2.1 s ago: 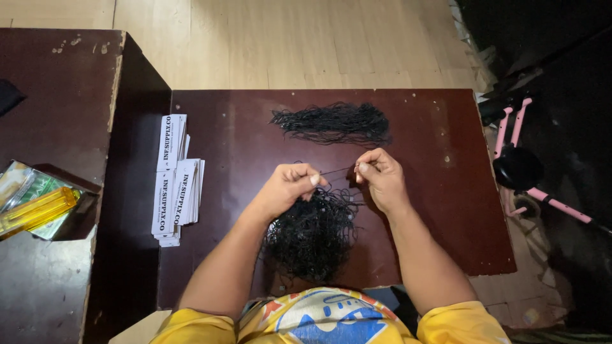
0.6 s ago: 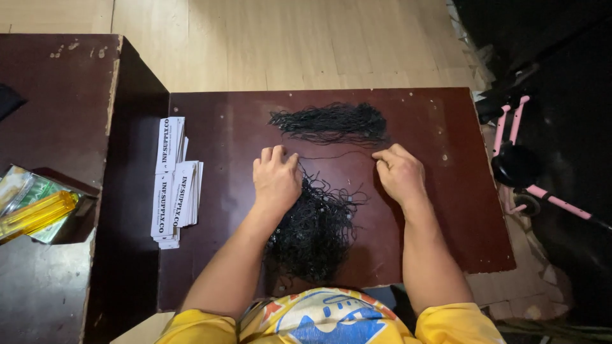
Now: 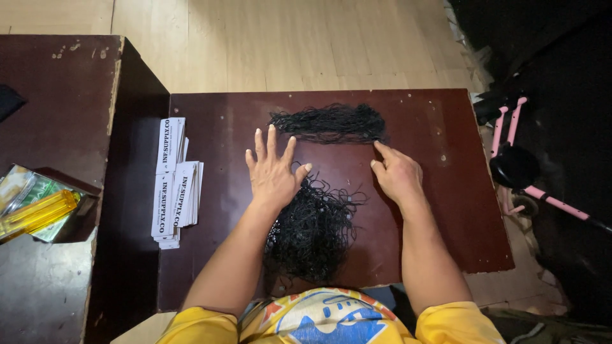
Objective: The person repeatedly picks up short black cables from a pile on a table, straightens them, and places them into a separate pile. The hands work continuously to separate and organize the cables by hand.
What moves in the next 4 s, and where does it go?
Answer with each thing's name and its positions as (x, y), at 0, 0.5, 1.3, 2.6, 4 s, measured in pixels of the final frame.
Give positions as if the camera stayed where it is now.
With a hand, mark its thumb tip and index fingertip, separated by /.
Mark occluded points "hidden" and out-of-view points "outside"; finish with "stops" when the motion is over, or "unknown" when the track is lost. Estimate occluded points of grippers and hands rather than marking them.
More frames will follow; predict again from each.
short black cable: hidden hidden hidden (334, 187) (332, 157)
left hand: (310, 167)/(292, 141) (325, 180)/(319, 154) (317, 177)/(316, 158) (317, 178)/(316, 159) (291, 157)/(288, 158)
right hand: (375, 162)/(376, 143) (337, 178)/(334, 158) (344, 198)/(348, 194) (334, 187)/(343, 187) (380, 154)/(374, 150)

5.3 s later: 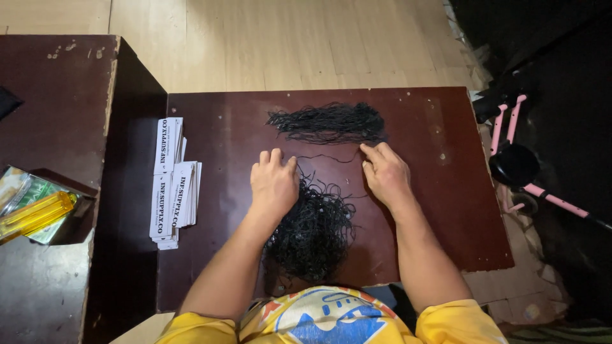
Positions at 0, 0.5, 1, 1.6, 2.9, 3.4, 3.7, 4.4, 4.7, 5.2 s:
short black cable: (329, 157) (329, 156) (330, 143) hidden hidden hidden hidden hidden hidden hidden
short black cable: hidden hidden hidden hidden (345, 186) (333, 157) (330, 156) (329, 155) (330, 149) (331, 147)
left hand: (293, 173)/(293, 162) (303, 170)/(292, 153) (308, 166)/(290, 141) (324, 178)/(316, 150) (341, 205)/(346, 200) (296, 157)/(294, 159) (294, 158)/(291, 156) (291, 177)/(290, 160) (292, 174)/(289, 155) (302, 169)/(293, 145)
right hand: (365, 163)/(360, 150) (368, 163)/(367, 156) (367, 159)/(371, 142) (338, 171)/(339, 148) (349, 167)/(349, 167) (373, 154)/(373, 150) (365, 157)/(365, 154) (376, 161)/(366, 156) (373, 160)/(368, 151) (374, 158)/(370, 148)

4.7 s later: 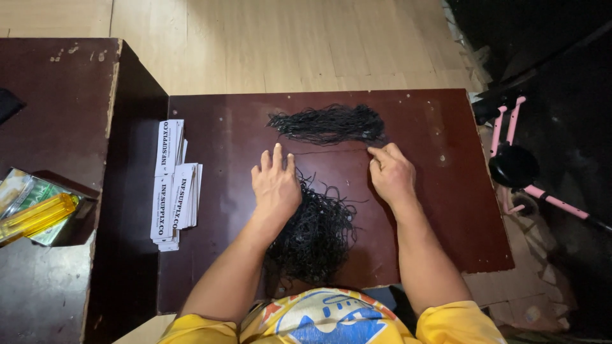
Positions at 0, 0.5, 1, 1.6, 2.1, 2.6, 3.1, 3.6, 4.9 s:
short black cable: hidden hidden hidden hidden hidden (331, 200) (338, 192) (344, 184) (340, 193)
left hand: (293, 176)/(289, 157) (303, 170)/(294, 146) (321, 181)/(314, 157) (319, 175)/(319, 155) (303, 161)/(308, 153) (302, 161)/(307, 153) (340, 204)/(342, 173) (329, 197)/(333, 196) (340, 204)/(344, 175)
right hand: (374, 162)/(369, 153) (375, 160)/(371, 150) (358, 168)/(354, 153) (356, 167)/(349, 155) (343, 211)/(348, 209) (336, 203)/(342, 201) (340, 184)/(337, 183) (361, 169)/(357, 165) (342, 187)/(341, 177)

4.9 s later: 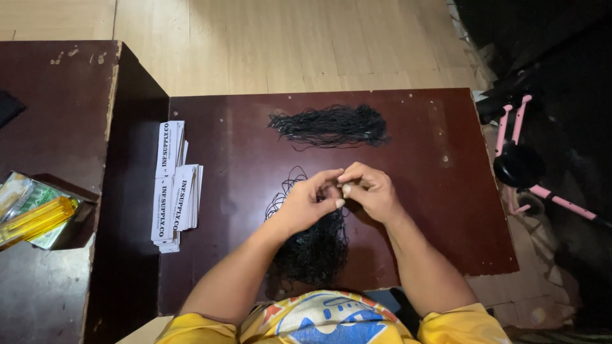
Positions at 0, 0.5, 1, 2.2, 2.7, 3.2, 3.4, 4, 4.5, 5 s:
short black cable: (340, 194) (340, 156) (333, 159) (332, 147) (331, 150) hidden hidden hidden hidden hidden
left hand: (341, 205)/(344, 176) (298, 160)/(304, 161) (296, 159)/(292, 159) (302, 169)/(288, 146) (300, 166)/(288, 142) (311, 184)/(308, 181) (313, 183)/(308, 181) (313, 181)/(311, 178) (313, 180)/(310, 179) (334, 195)/(332, 180)
right hand: (342, 188)/(341, 179) (387, 151)/(385, 148) (372, 156)/(372, 154) (372, 161)/(372, 149) (371, 161)/(368, 143) (326, 199)/(332, 199) (327, 204)/(332, 204) (330, 211)/(327, 202) (332, 194)/(331, 188) (334, 189)/(330, 185)

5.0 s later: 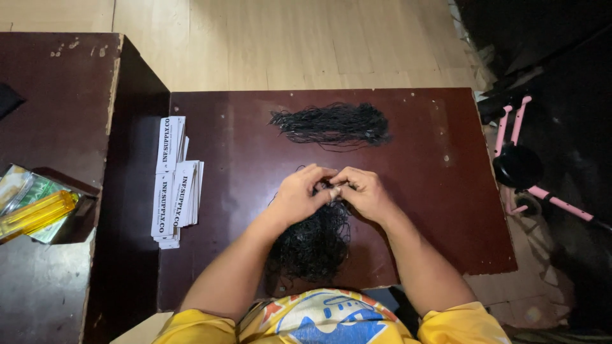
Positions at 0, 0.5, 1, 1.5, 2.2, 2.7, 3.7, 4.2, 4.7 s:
short black cable: (334, 189) (333, 185) (330, 192) (333, 187) (330, 177) (336, 188) (332, 180) stops
left hand: (336, 193)/(334, 178) (326, 188)/(327, 188) (342, 207)/(341, 168) (333, 198)/(334, 194) (320, 173)/(319, 179) (337, 195)/(336, 162) (330, 181)/(331, 184) stops
right hand: (335, 187)/(332, 183) (341, 180)/(340, 175) (332, 186)/(329, 184) (337, 179)/(335, 175) (345, 171)/(338, 168) (338, 183)/(336, 173) (339, 176)/(336, 170) unknown

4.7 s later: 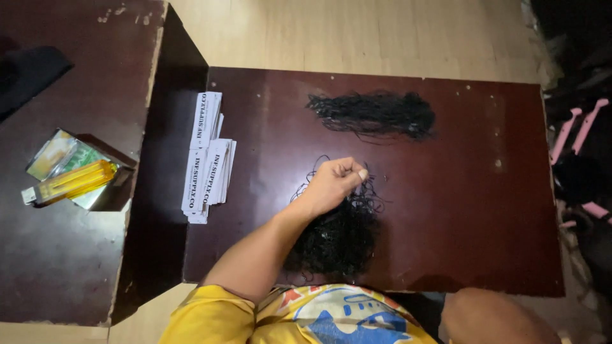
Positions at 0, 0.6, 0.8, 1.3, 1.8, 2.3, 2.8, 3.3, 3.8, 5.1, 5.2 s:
short black cable: (366, 176) (370, 182) (363, 181) (375, 162) (366, 146) (370, 146) (370, 145) (369, 143) (367, 138) stops
left hand: (363, 174)/(366, 178) (370, 183)/(368, 185) (366, 184)/(363, 190) (348, 163)/(348, 165) (323, 143)/(317, 143) (317, 145)/(321, 135) (329, 155)/(327, 141) (345, 161)/(341, 142) (339, 153)/(341, 134) (371, 200)/(374, 171) (368, 199)/(372, 171)
right hand: (593, 299)/(575, 294) (376, 183)/(372, 168) (363, 185)/(361, 176) (419, 152)/(416, 154) (409, 152)/(412, 151) (430, 153)/(425, 144) (416, 156)/(414, 145) (413, 158)/(409, 147) (390, 170)/(384, 164) (363, 184)/(363, 185) (367, 183)/(365, 181)

